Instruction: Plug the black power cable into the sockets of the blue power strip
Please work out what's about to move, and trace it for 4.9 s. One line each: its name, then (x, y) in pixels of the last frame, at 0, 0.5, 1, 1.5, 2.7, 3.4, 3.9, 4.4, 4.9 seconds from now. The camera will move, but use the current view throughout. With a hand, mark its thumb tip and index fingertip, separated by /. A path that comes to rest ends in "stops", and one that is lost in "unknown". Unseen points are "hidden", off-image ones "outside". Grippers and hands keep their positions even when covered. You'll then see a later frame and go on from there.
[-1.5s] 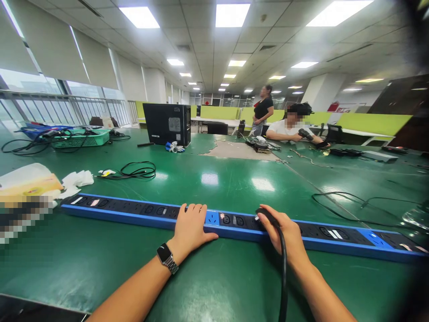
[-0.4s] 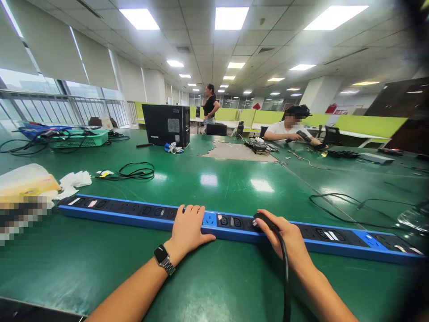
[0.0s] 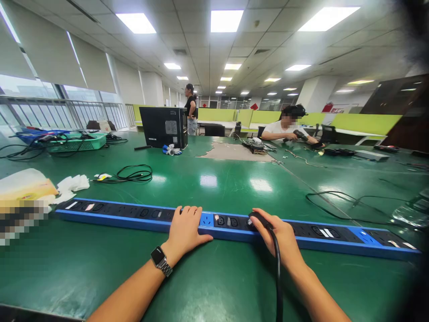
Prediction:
black power cable with plug: (278, 251) (272, 251) (268, 253) (267, 253) (279, 246) (272, 249) (271, 253) (264, 255) (264, 255)
left hand: (211, 236)/(204, 210) (212, 236)/(204, 210) (212, 236)/(204, 210) (212, 236)/(204, 210) (212, 236)/(204, 210) (211, 237)/(203, 210) (215, 232)/(210, 211) (243, 225)/(249, 213) (249, 225)/(258, 218)
right hand: (253, 218)/(251, 211) (250, 216)/(249, 211) (246, 220)/(242, 213) (246, 221)/(243, 213) (246, 212)/(243, 211) (244, 219)/(241, 213) (246, 225)/(244, 215) (246, 231)/(246, 214) (251, 235)/(250, 218)

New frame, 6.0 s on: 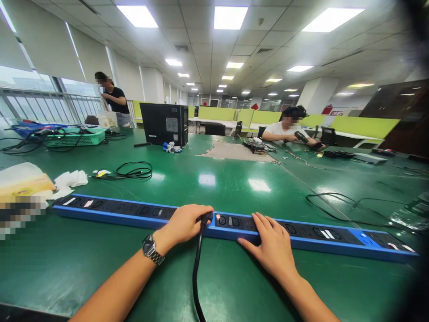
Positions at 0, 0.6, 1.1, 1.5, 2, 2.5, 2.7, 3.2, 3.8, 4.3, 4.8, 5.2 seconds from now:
black power cable with plug: (197, 258) (206, 259) (170, 248) (151, 257) (152, 253) (199, 257) (200, 258) (203, 259) (246, 275) (278, 257) (271, 257) (264, 258)
left hand: (207, 219)/(215, 215) (209, 223)/(216, 210) (181, 194)/(178, 186) (170, 211)/(171, 204) (177, 207)/(177, 198) (213, 220)/(213, 211) (214, 220)/(214, 211) (212, 221)/(214, 212) (233, 244)/(233, 230) (220, 231)/(223, 217) (223, 231)/(226, 221) (237, 234)/(239, 220)
right hand: (241, 235)/(251, 215) (241, 235)/(251, 215) (241, 235)/(252, 215) (241, 235)/(252, 215) (241, 235)/(252, 215) (241, 235)/(252, 215) (242, 235)/(251, 215) (242, 234)/(251, 215) (228, 262)/(227, 229) (257, 225)/(257, 218) (250, 223)/(250, 215) (244, 230)/(249, 215)

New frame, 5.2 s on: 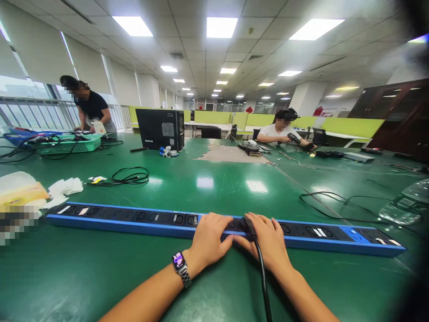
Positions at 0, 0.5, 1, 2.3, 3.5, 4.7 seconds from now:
black power cable with plug: (261, 259) (263, 258) (149, 254) (204, 263) (204, 262) (268, 262)
left hand: (233, 237)/(235, 223) (252, 222)/(261, 216) (165, 204)/(163, 194) (201, 225)/(209, 215) (199, 231)/(203, 207) (200, 232)/(202, 215)
right hand: (240, 232)/(245, 217) (249, 236)/(250, 218) (235, 236)/(250, 216) (235, 235)/(249, 216) (208, 225)/(204, 213) (251, 229)/(251, 218)

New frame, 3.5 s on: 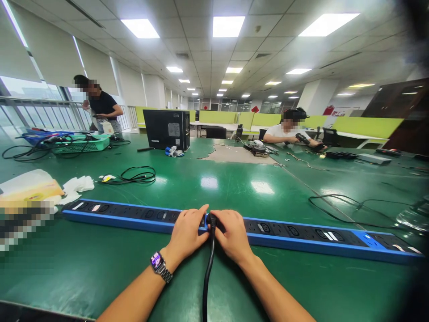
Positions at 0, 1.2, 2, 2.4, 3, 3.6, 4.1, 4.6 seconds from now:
black power cable with plug: (210, 261) (276, 263) (276, 248) (276, 252) (276, 259) (273, 271) (276, 277) (287, 278)
left hand: (205, 231)/(209, 207) (206, 232)/(209, 215) (205, 230)/(210, 215) (204, 231)/(210, 216) (205, 229)/(211, 217) (204, 230)/(209, 220) (204, 234)/(208, 223) (204, 234)/(208, 225)
right hand: (214, 224)/(210, 213) (258, 230)/(258, 219) (257, 227)/(262, 219) unknown

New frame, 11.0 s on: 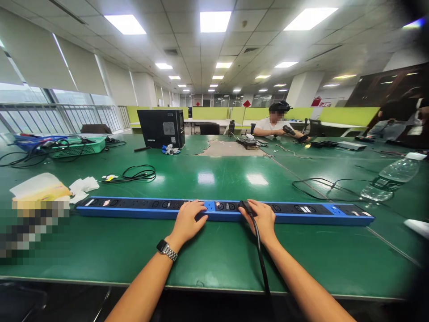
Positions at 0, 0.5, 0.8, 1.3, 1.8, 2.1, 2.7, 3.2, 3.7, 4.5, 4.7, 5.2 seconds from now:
black power cable with plug: (259, 241) (262, 242) (261, 242) (258, 242) (257, 243) (258, 242) (263, 242) (262, 241) (268, 241) (259, 242) stops
right hand: (241, 207)/(243, 204) (244, 205)/(243, 202) (242, 206)/(243, 203) (240, 208)/(244, 201) (240, 208)/(244, 203) (241, 207)/(243, 204) (243, 207)/(244, 204) (244, 206)/(243, 204) (249, 205)/(246, 205) (242, 208)/(245, 204) (242, 207)/(247, 195) (242, 210)/(240, 200)

